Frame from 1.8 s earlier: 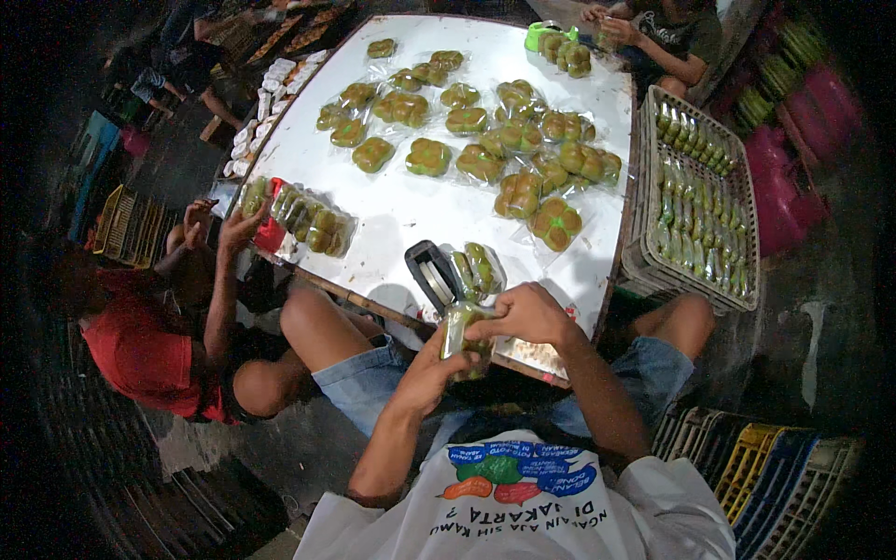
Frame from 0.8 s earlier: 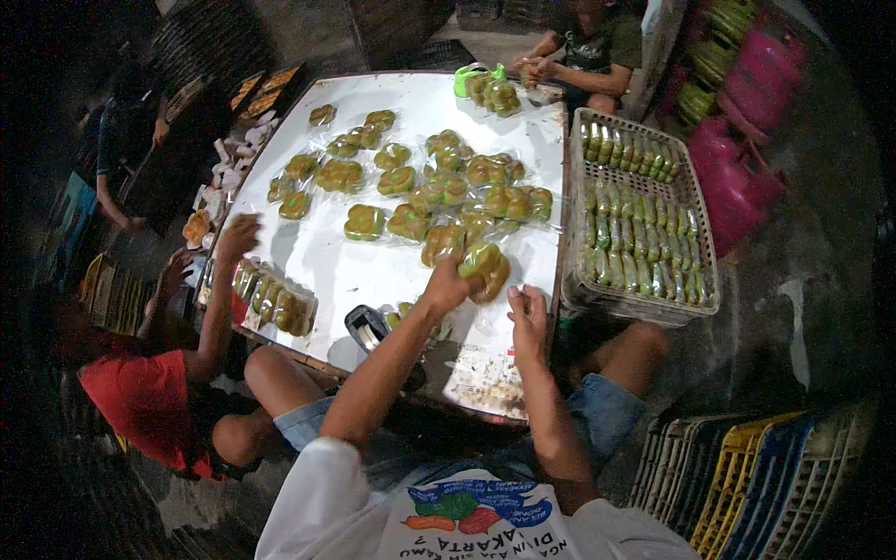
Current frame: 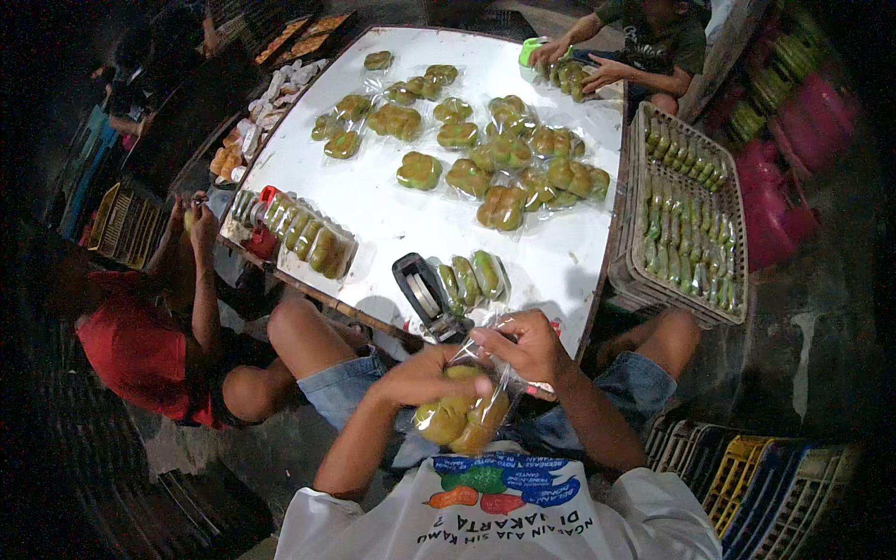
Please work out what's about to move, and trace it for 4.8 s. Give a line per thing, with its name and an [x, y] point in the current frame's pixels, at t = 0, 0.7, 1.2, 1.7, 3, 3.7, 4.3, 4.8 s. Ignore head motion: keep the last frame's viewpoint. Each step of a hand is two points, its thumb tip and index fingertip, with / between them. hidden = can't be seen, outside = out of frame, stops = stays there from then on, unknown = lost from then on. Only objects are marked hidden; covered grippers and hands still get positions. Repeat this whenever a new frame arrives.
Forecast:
bagged green flower-shaped bun: [462, 410] [469, 358] [471, 363] [463, 377] [421, 339] [495, 258] [502, 262] [508, 265]
bagged green flower-shaped bun: [501, 207] [501, 207] [501, 207] [501, 207] [501, 207] [501, 207] [528, 220] [476, 363]
left hand: [485, 387]/[492, 367] [448, 321]/[471, 316] [482, 354]/[476, 339] [455, 333]/[453, 340] [440, 362]/[423, 321] [430, 254]/[434, 249] [525, 258]/[505, 199] [460, 370]/[470, 340]
right hand: [484, 334]/[496, 349] [483, 336]/[495, 299] [492, 324]/[488, 318] [473, 336]/[482, 340] [465, 348]/[480, 351] [491, 282]/[514, 254] [547, 245]/[542, 242] [493, 324]/[497, 327]

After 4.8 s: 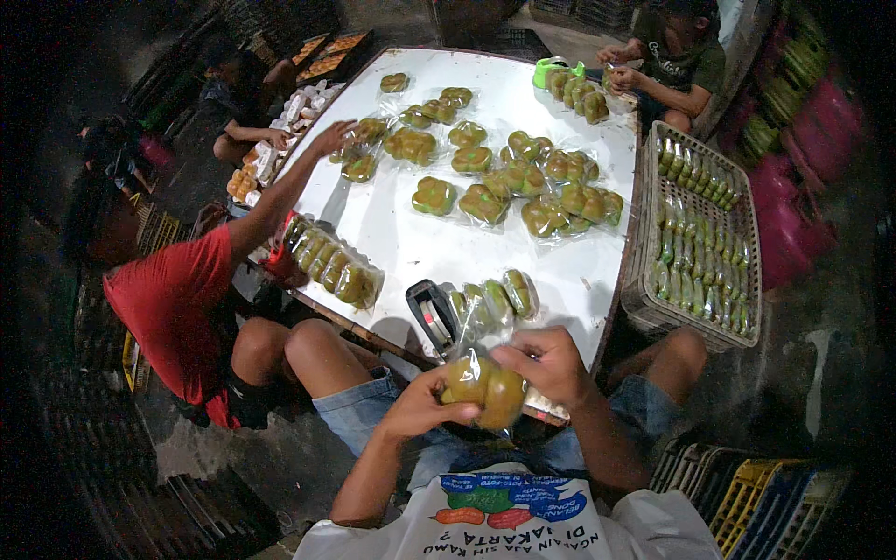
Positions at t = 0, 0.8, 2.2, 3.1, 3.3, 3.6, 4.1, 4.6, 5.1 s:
bagged green flower-shaped bun: [483, 391] [457, 393] [452, 398] [408, 369] [427, 364] [468, 376] [559, 272] [563, 269] [543, 285]
bagged green flower-shaped bun: [483, 204] [483, 204] [483, 204] [483, 204] [483, 204] [483, 204] [483, 204] [509, 225] [600, 288]
left hand: [467, 398]/[479, 367] [449, 346]/[474, 344] [442, 363]/[438, 367] [422, 367]/[416, 346] [459, 379]/[441, 347] [460, 366]/[473, 355] [513, 230]/[489, 215] [495, 218]/[495, 220] [480, 355]/[486, 346]
right hand: [500, 354]/[505, 356] [497, 352]/[517, 321] [461, 375]/[463, 377] [471, 369]/[481, 370] [466, 373]/[482, 377] [479, 380]/[492, 351] [530, 294]/[552, 276] [524, 278]/[547, 271] [547, 291]/[566, 269]

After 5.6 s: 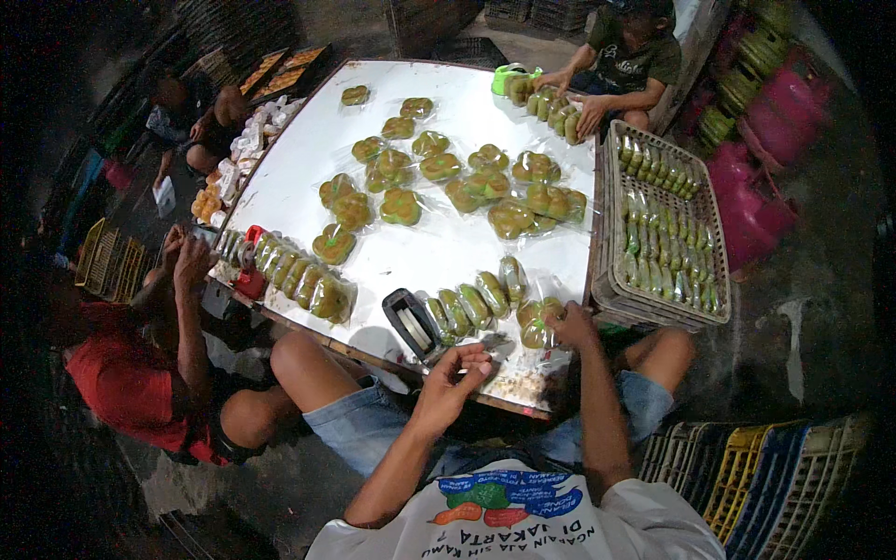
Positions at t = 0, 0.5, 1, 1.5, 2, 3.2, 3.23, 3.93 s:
bagged green flower-shaped bun: [540, 322] [492, 371] [493, 423] [480, 397] [469, 398] [438, 410] [438, 410] [399, 379]
left hand: [486, 367]/[481, 350] [488, 369]/[475, 343] [419, 361]/[438, 335] [463, 363]/[467, 361] [452, 362]/[465, 352] [428, 378]/[421, 380] [427, 380]/[418, 377] [395, 378]/[393, 361]
right hand: [546, 314]/[564, 308] [508, 358]/[525, 316] [489, 373]/[505, 381] [497, 363]/[496, 355] [478, 373]/[473, 348] [445, 404]/[444, 387] [443, 406]/[442, 384] [449, 376]/[459, 377]

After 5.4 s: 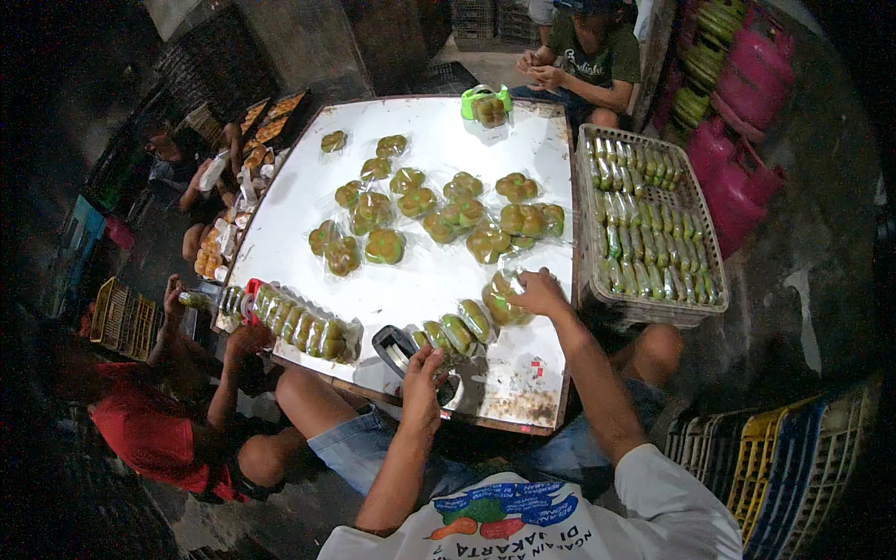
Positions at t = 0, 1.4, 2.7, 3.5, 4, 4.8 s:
bagged green flower-shaped bun: [458, 335] [687, 131] hidden hidden hidden hidden
bagged green flower-shaped bun: [477, 322] [699, 133] hidden hidden hidden hidden
bagged green flower-shaped bun: [504, 298] [711, 132] hidden hidden hidden hidden
bagged green flower-shaped bun: [521, 287] [724, 132] hidden hidden hidden hidden
bagged green flower-shaped bun: [440, 342] [676, 126] hidden hidden hidden hidden
bagged green flower-shaped bun: [522, 220] hidden [536, 225] [496, 452] [472, 433] [447, 408]
left hand: [435, 350]/[433, 346] [687, 140]/[662, 120] [460, 389]/[449, 363] [381, 396]/[429, 373] [479, 443]/[483, 409] [416, 377]/[434, 360]
right hand: [507, 301]/[518, 284] [703, 131]/[729, 119] [528, 245]/[542, 216] [464, 396]/[471, 405] [465, 362]/[465, 376] [452, 390]/[454, 362]

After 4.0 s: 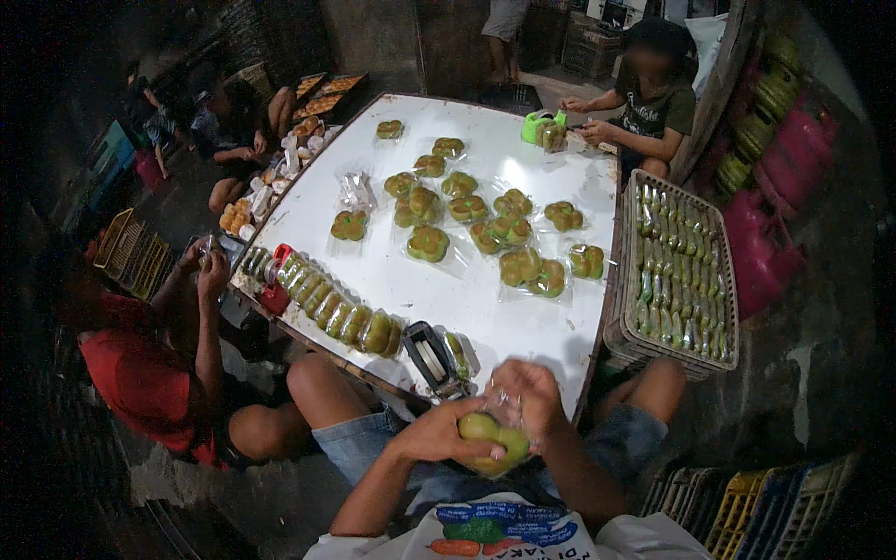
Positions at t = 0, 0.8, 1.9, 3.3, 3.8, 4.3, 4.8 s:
bagged green flower-shaped bun: [493, 442] [471, 415] [462, 434] [429, 392] [440, 399] [467, 406] [472, 370]
left hand: [497, 453]/[503, 421] [451, 380]/[468, 366] [451, 394]/[448, 399] [446, 414]/[426, 373] [447, 422]/[431, 383] [446, 412]/[458, 391] [523, 315]/[505, 288]
right hand: [502, 373]/[497, 386] [478, 398]/[482, 371] [465, 394]/[482, 405] [448, 412]/[464, 418] [521, 366]/[469, 394] [460, 410]/[460, 377] [458, 370]/[475, 341]

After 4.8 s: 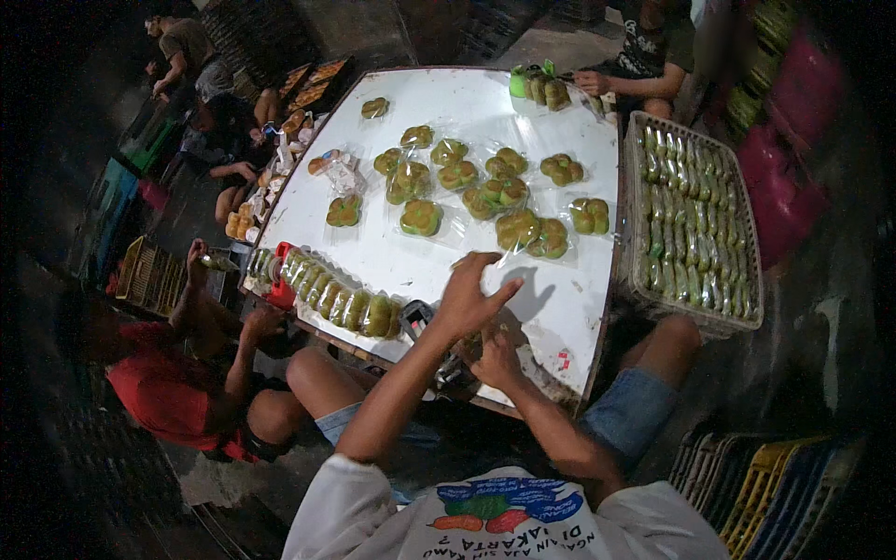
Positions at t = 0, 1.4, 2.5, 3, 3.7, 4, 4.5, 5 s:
bagged green flower-shaped bun: [476, 343] [459, 320] stops
bagged green flower-shaped bun: [518, 230] [483, 432] [475, 401] [475, 408] [444, 419] [439, 391] [421, 385] [455, 403]
left hand: [515, 284]/[496, 256] [396, 358]/[437, 343] [444, 370]/[428, 340] [465, 389]/[463, 389] [432, 395]/[425, 393] [417, 386]/[426, 373] [427, 388]/[418, 362] [428, 383]/[455, 383]
right hand: [461, 344]/[477, 313] [518, 377]/[510, 383] [482, 373]/[468, 370] [473, 365]/[474, 354] [448, 411]/[445, 399] [448, 362]/[456, 363] [476, 375]/[487, 375] [461, 422]/[457, 371]

